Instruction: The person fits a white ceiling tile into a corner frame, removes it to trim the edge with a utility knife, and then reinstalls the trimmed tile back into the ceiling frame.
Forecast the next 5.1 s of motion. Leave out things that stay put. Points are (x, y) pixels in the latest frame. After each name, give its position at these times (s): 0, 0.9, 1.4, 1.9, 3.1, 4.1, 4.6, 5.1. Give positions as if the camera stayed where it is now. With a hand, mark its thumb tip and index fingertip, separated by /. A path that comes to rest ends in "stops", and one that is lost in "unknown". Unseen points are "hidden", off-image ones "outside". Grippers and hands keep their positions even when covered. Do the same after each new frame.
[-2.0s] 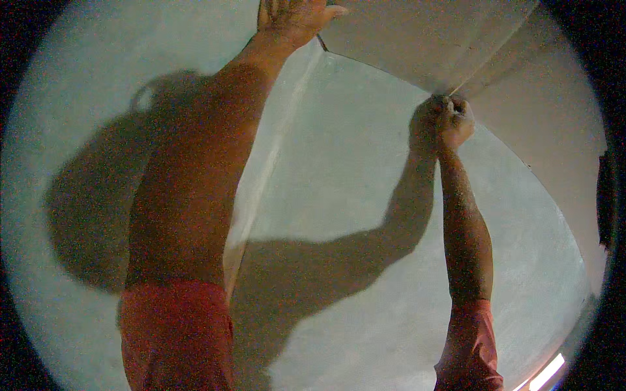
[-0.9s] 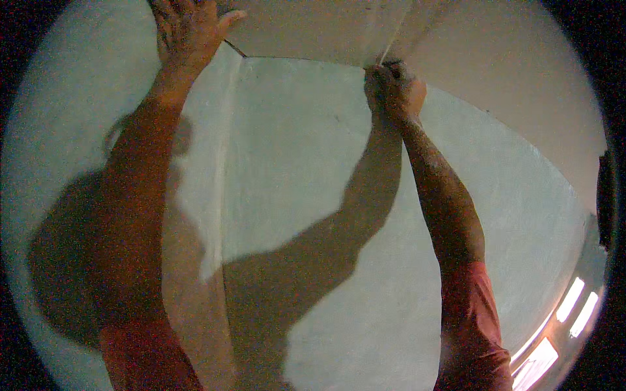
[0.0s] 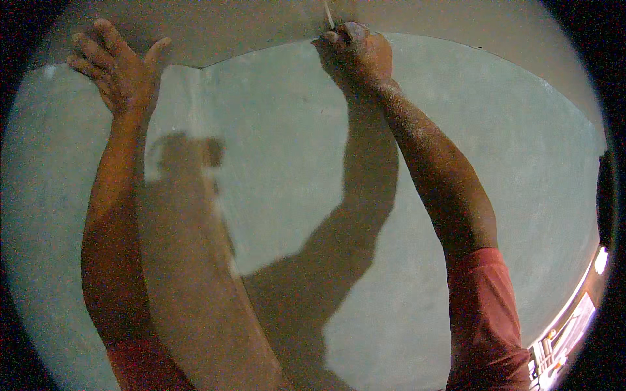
white ceiling tile: (225, 18) (217, 1) (223, 6) (242, 24) (270, 21) (323, 110) (390, 206) (412, 254)
left hand: (173, 39)/(109, 18) (176, 27)/(85, 35) (154, 37)/(74, 42) (173, 48)/(122, 30) (237, 22)/(174, 32) (245, 119)/(228, 116) (350, 175)/(353, 179) (414, 220)/(416, 220)
right hand: (326, 39)/(337, 39) (344, 46)/(357, 50) (350, 48)/(362, 53) (338, 51)/(347, 48) (337, 53)/(344, 48) (395, 178)/(391, 168) (406, 269)/(407, 269) (424, 284)/(421, 290)

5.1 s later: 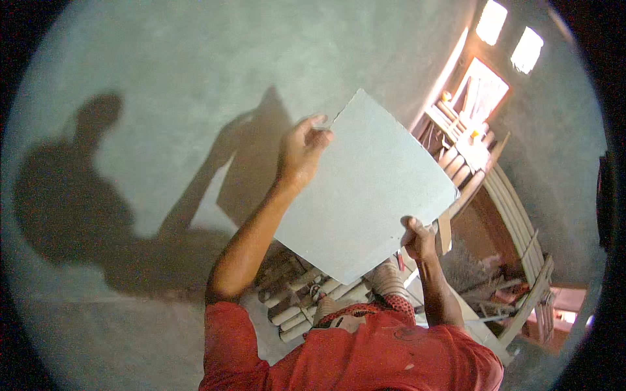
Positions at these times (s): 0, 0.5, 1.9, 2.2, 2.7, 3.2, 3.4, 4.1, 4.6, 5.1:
white ceiling tile: (362, 191) (379, 211) (372, 226) (373, 228) (372, 229) (371, 230) (371, 230) (373, 230) (372, 231) (370, 237)
red utility knife: (400, 261) hidden (396, 250) (392, 244) (393, 232) (395, 231) (389, 232) (388, 231) (386, 233) (383, 243)
left hand: (325, 132)/(318, 120) (343, 224)/(333, 218) (369, 224)/(371, 219) (371, 225)/(373, 218) (379, 223)/(376, 217) (378, 224)/(376, 218) (378, 223)/(377, 216) (378, 224)/(377, 218) (376, 225)/(375, 219) (374, 230)/(371, 225)
right hand: (411, 219)/(402, 218) (414, 229)/(400, 229) (397, 251)/(397, 246) (394, 243)/(391, 243) (393, 238)/(396, 229) (394, 236)/(397, 229) (389, 239)/(392, 231) (388, 238)/(391, 231) (386, 238)/(387, 232) (384, 246)/(385, 239)

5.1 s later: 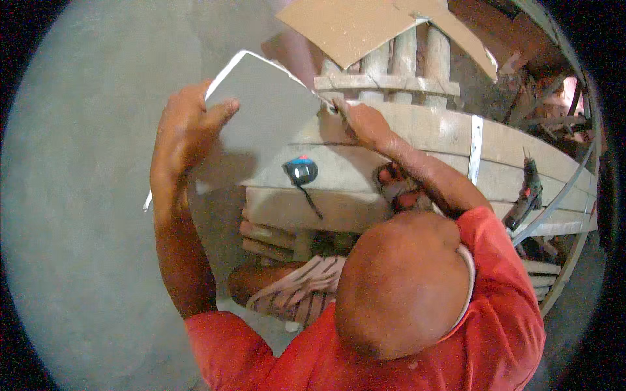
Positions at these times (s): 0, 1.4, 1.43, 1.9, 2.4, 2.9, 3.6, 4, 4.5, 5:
white ceiling tile: (252, 127) (238, 185) (237, 182) (250, 183) (243, 178) (233, 183) (225, 190) (223, 188) (225, 185) (220, 178)
red utility knife: (338, 109) (325, 143) (323, 135) (336, 149) (328, 142) (323, 138) (285, 131) (273, 125) (317, 140) (285, 126)
left hand: (234, 102)/(224, 98) (225, 165)/(216, 155) (225, 164)/(217, 155) (235, 166)/(225, 158) (226, 154)/(220, 146) (226, 160)/(219, 148) (229, 159)/(222, 151) (224, 158)/(213, 150) (222, 159)/(215, 148) (212, 152)/(204, 146)
right hand: (346, 114)/(333, 97) (333, 148)/(326, 132) (332, 149)/(325, 132) (343, 161)/(334, 144) (336, 158)/(328, 138) (330, 144)/(320, 125) (308, 151)/(292, 124) (293, 141)/(274, 115) (330, 153)/(316, 131) (299, 139)/(287, 116)

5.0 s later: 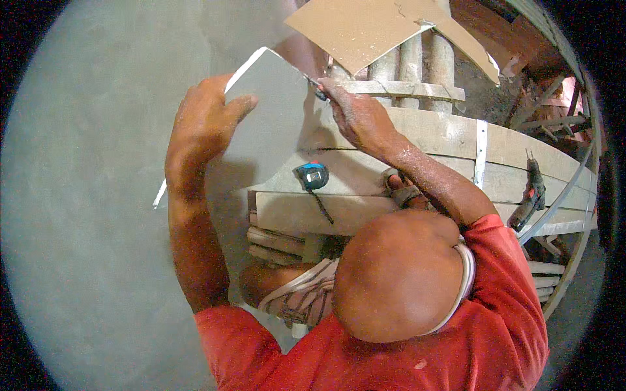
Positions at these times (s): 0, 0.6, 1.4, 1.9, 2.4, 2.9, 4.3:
white ceiling tile: (256, 132) (260, 123) (272, 151) (271, 138) (277, 151) (282, 153) (287, 126)
red utility knife: (323, 91) (347, 103) (352, 140) (334, 119) (345, 139) (352, 143) (357, 114)
left hand: (252, 100)/(241, 98) (252, 98)/(243, 94) (258, 122)/(248, 120) (265, 119)/(256, 115) (271, 135)/(260, 128) (271, 128)/(259, 120) (277, 114)/(261, 116)
right hand: (336, 105)/(325, 81) (357, 120)/(344, 99) (353, 132)/(342, 115) (345, 121)/(335, 102) (353, 138)/(344, 121) (362, 144)/(352, 128) (362, 128)/(355, 116)

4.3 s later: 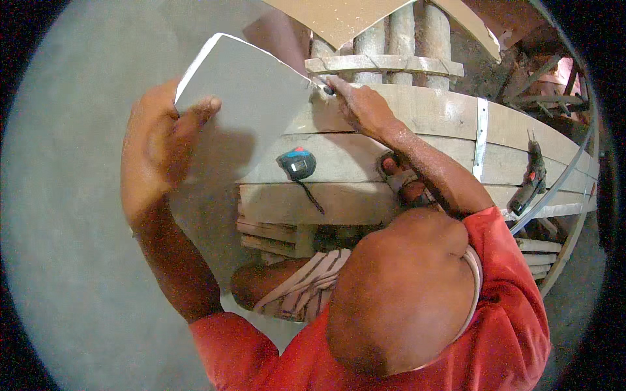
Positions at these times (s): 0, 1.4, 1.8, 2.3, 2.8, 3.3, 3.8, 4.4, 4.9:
white ceiling tile: (233, 112) (232, 125) (238, 120) (231, 123) (119, 183) hidden hidden hidden hidden
red utility knife: (330, 88) (388, 115) (402, 124) (402, 124) (402, 124) (402, 124) hidden hidden hidden
left hand: (216, 99)/(200, 103) (215, 103)/(205, 96) (218, 104)/(207, 93) (211, 105)/(203, 103) (55, 227)/(60, 211) unknown
right hand: (342, 103)/(334, 90) (400, 124)/(388, 98) (312, 96)/(307, 83) (318, 94)/(315, 80) (292, 49)/(283, 17) unknown

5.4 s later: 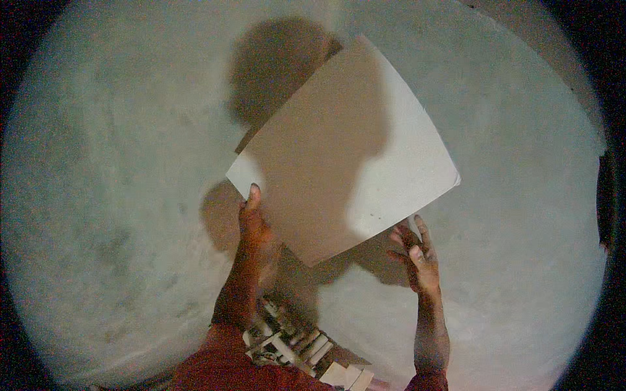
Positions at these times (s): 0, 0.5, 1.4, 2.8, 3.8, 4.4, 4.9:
white ceiling tile: (342, 156) (332, 75) (321, 10) outside outside outside (238, 30)
left hand: (257, 185)/(264, 180) (261, 144)/(242, 131) (286, 16)/(281, 17) outside outside (194, 16)/(122, 41) (190, 28)/(124, 51)
right hand: (419, 247)/(421, 218) (370, 199)/(391, 191) (399, 44)/(417, 36) (437, 39)/(442, 41) (433, 49)/(443, 56) (397, 60)/(408, 62) (361, 66)/(368, 69)

